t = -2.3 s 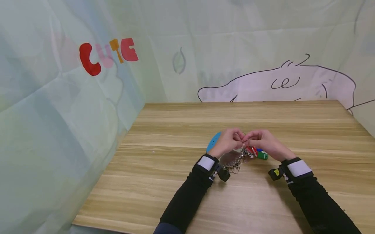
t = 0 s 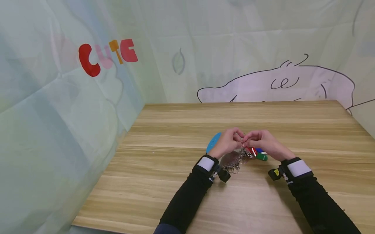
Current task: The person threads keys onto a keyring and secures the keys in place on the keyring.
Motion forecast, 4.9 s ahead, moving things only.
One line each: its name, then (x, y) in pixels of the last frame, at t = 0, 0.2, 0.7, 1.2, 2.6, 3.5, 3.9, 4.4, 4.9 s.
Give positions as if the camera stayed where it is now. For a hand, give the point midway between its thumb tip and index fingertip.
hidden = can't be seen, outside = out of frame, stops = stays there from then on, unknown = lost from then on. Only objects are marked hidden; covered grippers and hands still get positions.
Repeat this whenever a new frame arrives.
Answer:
right hand: (237, 142) (237, 142) (237, 142) (237, 142) (241, 142) (244, 136) stops

